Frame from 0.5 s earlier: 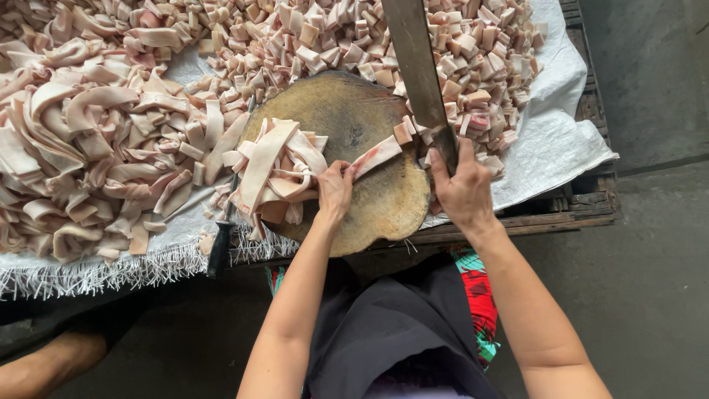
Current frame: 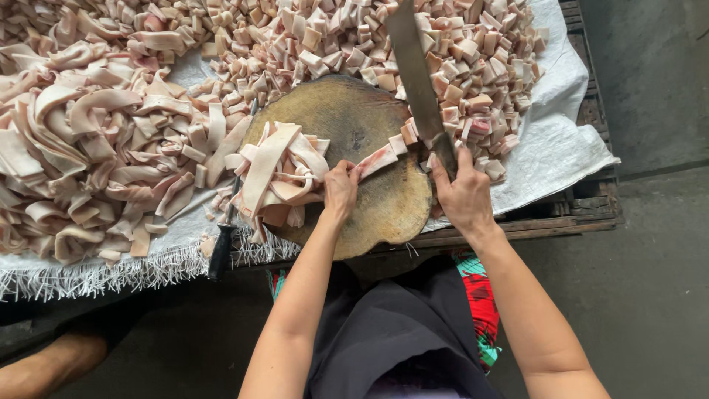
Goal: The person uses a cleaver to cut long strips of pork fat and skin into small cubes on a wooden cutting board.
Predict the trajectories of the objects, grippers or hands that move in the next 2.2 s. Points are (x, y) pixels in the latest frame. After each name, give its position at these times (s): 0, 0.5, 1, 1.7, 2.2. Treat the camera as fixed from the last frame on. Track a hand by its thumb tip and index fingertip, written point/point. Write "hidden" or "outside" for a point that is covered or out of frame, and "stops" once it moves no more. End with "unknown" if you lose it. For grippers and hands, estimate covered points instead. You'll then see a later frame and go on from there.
steel cleaver: (419, 89) (403, 107) (384, 134) (396, 128) (421, 155)
left hand: (358, 167)/(353, 169) (363, 165)/(357, 168) (366, 170)/(365, 164) (353, 168)/(349, 153) (321, 186)/(294, 167)
right hand: (436, 163)/(448, 161) (424, 174)/(435, 172) (407, 187)/(422, 182) (426, 196)/(434, 192) (454, 193)/(469, 187)

